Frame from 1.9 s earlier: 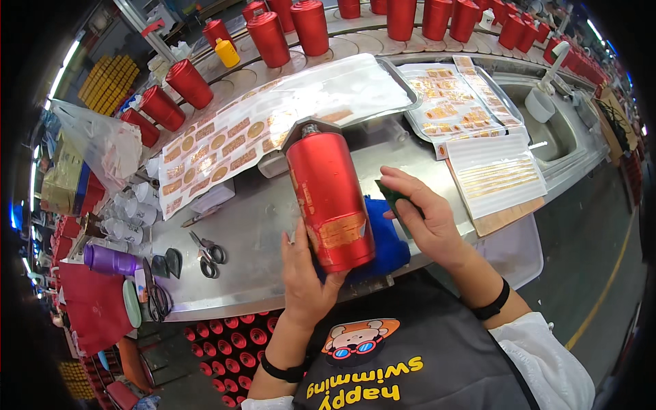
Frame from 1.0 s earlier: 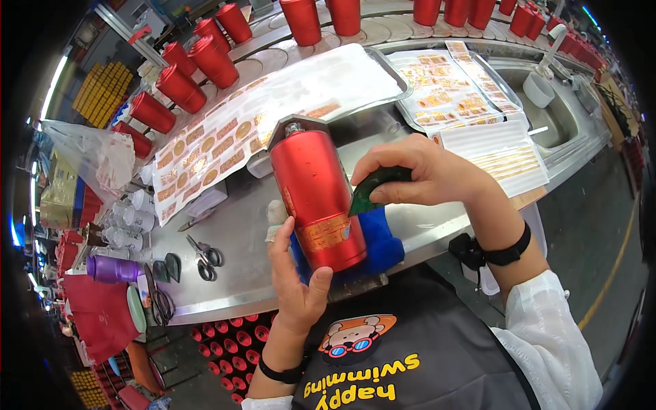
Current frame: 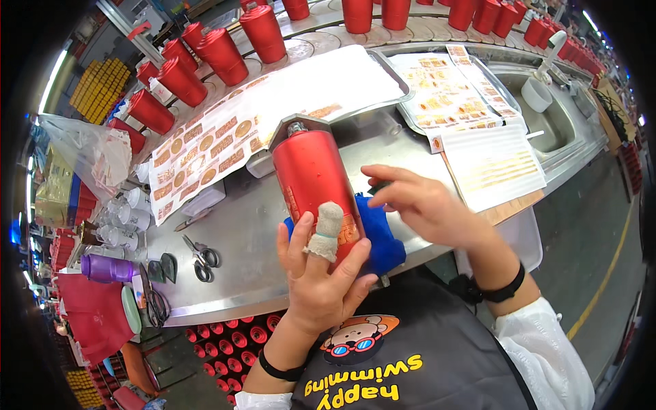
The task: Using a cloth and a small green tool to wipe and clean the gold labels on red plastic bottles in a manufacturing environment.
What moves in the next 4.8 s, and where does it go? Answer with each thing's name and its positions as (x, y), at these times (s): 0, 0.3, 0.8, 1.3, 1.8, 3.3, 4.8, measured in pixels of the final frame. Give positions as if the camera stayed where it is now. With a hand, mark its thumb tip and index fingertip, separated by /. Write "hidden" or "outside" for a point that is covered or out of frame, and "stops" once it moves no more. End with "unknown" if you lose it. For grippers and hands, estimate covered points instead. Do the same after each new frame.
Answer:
small green scraper: (379, 189) (377, 194) (374, 202) (378, 208) (378, 208) (386, 203) (373, 235)
left hand: (369, 274)/(358, 242) (300, 251)/(287, 224) (319, 228)/(289, 196) (316, 225)/(289, 194) (312, 226)/(292, 194) (314, 230)/(289, 196) (351, 260)/(281, 224)
right hand: (396, 209)/(376, 206) (357, 239)/(367, 231) (367, 232)/(370, 229) (358, 227)/(367, 223) (359, 226)/(369, 225) (383, 205)/(385, 187) (377, 249)/(371, 229)

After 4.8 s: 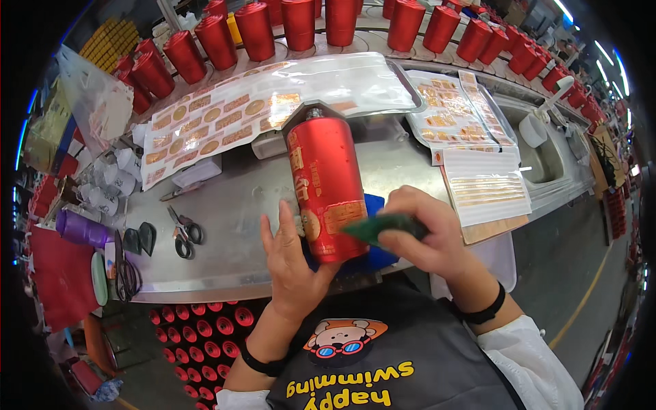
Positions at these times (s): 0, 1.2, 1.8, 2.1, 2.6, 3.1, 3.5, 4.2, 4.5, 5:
small green scraper: (379, 228) (369, 215) (364, 217) (379, 213) (387, 211) (380, 217) (375, 171) (368, 174) (365, 254) (378, 237)
left hand: (346, 253)/(285, 203) (338, 218)/(290, 181) (320, 203)/(295, 173) (336, 267)/(315, 227) (358, 257)/(382, 225) (336, 256)/(316, 204) (337, 251)/(282, 201) (344, 252)/(288, 196) (343, 252)/(289, 202) (331, 272)/(311, 241)
right hand: (381, 242)/(379, 221) (370, 206)/(370, 201) (365, 208)/(367, 203) (383, 202)/(379, 202) (391, 200)/(387, 199) (384, 217)/(381, 203) (368, 194)/(364, 175) (364, 201)/(360, 184) (375, 239)/(366, 228) (378, 233)/(378, 225)

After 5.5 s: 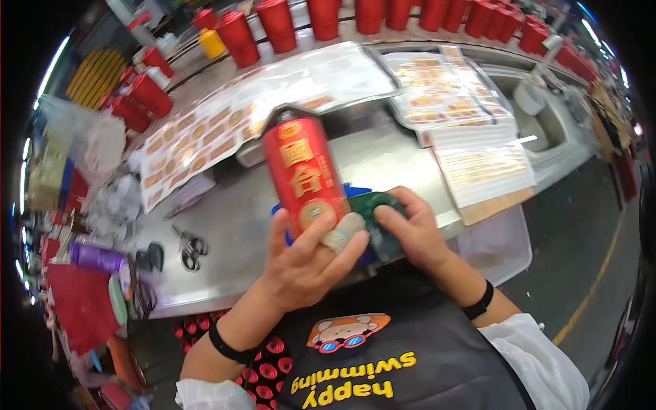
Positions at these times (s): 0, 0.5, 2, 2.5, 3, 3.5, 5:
red bottle with gold characters: (306, 179) (296, 185) (297, 186) (294, 185) (308, 184) stops
small green scraper: (377, 217) hidden (493, 167) (487, 163) (451, 173) (406, 198) (381, 192)
thin gold decal strip: hidden hidden hidden (469, 168) (412, 198) (361, 234) (345, 240)
left hand: (331, 258)/(352, 241) (309, 245)/(262, 207) (308, 247)/(256, 207) (309, 248)/(259, 209) (335, 246)/(279, 203) (328, 243)/(287, 205) (320, 239)/(289, 219)
right hand: (375, 211)/(373, 206) (494, 186)/(485, 171) (478, 182)/(476, 171) (477, 180)/(479, 175) (437, 198)/(442, 194) (391, 240)/(386, 236) (368, 230)/(377, 225)

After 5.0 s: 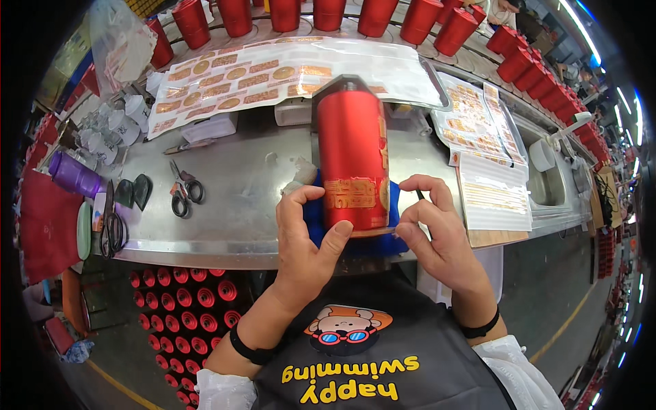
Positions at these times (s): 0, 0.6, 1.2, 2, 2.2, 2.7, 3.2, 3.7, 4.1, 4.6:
red bottle with gold characters: (354, 161) (353, 163) (352, 161) (346, 161) (344, 161) (340, 159) (334, 158) stops
small green scraper: (421, 198) (420, 199) (417, 201) (425, 223) stops
thin gold decal strip: (371, 233) (368, 234) (372, 233) (375, 233) (380, 232) (388, 230) (383, 230) (385, 230) (385, 229) (373, 233)
left hand: (347, 224)/(317, 193) (330, 220)/(313, 193) (339, 227)/(313, 201) (333, 251)/(333, 255) (335, 253)/(342, 258) (352, 258)/(367, 259) (351, 254)/(364, 254) (345, 252)/(358, 255) (344, 248)/(359, 257) (334, 245)/(341, 253)
right hand: (397, 230)/(406, 228) (398, 232)/(407, 229) (402, 225)/(404, 230) (396, 243)/(409, 231) (400, 243)/(410, 234) (406, 236)/(410, 232) stops

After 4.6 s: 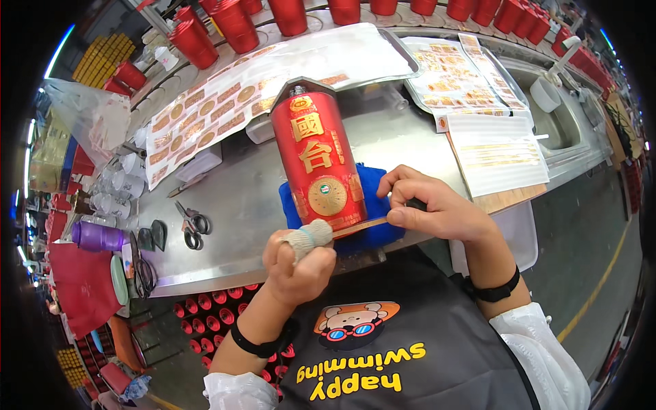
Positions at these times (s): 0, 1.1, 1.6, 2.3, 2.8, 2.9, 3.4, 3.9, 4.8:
red bottle with gold characters: (318, 161) (320, 162) (320, 161) (320, 162) (323, 150) (321, 153) (318, 170) (323, 176) (323, 176)
small green scraper: (414, 204) (422, 205) (426, 207) (427, 207) hidden hidden hidden hidden hidden
left hand: (329, 244)/(332, 253) (332, 247)/(335, 257) (330, 246)/(334, 253) (333, 247)/(341, 255) (382, 245)/(383, 244) (386, 241)/(384, 239) (357, 263)/(346, 258) (299, 314)/(283, 316) (276, 324)/(266, 325)
right hand: (390, 221)/(402, 219) (397, 220)/(408, 218) (400, 223)/(408, 221) (400, 223)/(409, 222) (408, 199)/(418, 199) (408, 193)/(418, 192) (406, 151)/(397, 139) (369, 132)/(362, 119) (375, 110)/(366, 96)

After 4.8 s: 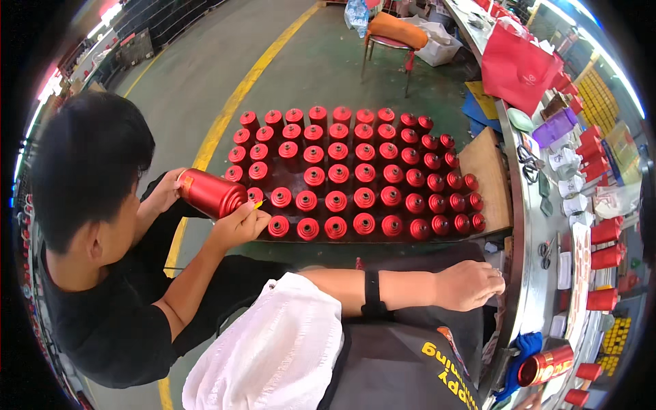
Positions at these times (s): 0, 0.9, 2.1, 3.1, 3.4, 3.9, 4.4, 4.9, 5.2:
red bottle with gold label and rim: (213, 195) (213, 195) (231, 187) (375, 226) (384, 234) (394, 243) (401, 249) (416, 266) (429, 278)
left hand: (488, 298)/(494, 292) (310, 220)/(314, 218) (220, 182)/(218, 171) (379, 234)/(376, 195) (388, 242)/(384, 201) (402, 247)/(393, 210) (412, 262)/(393, 210) (423, 273)/(415, 232) (434, 284)/(433, 247)
right hand: (545, 388)/(549, 384) (501, 345)/(503, 331) (483, 317)/(483, 304) (407, 239)/(424, 189) (400, 237)/(421, 188) (405, 238)/(432, 192) (412, 242)/(431, 201) (450, 237)/(447, 223) (470, 248)/(454, 229)

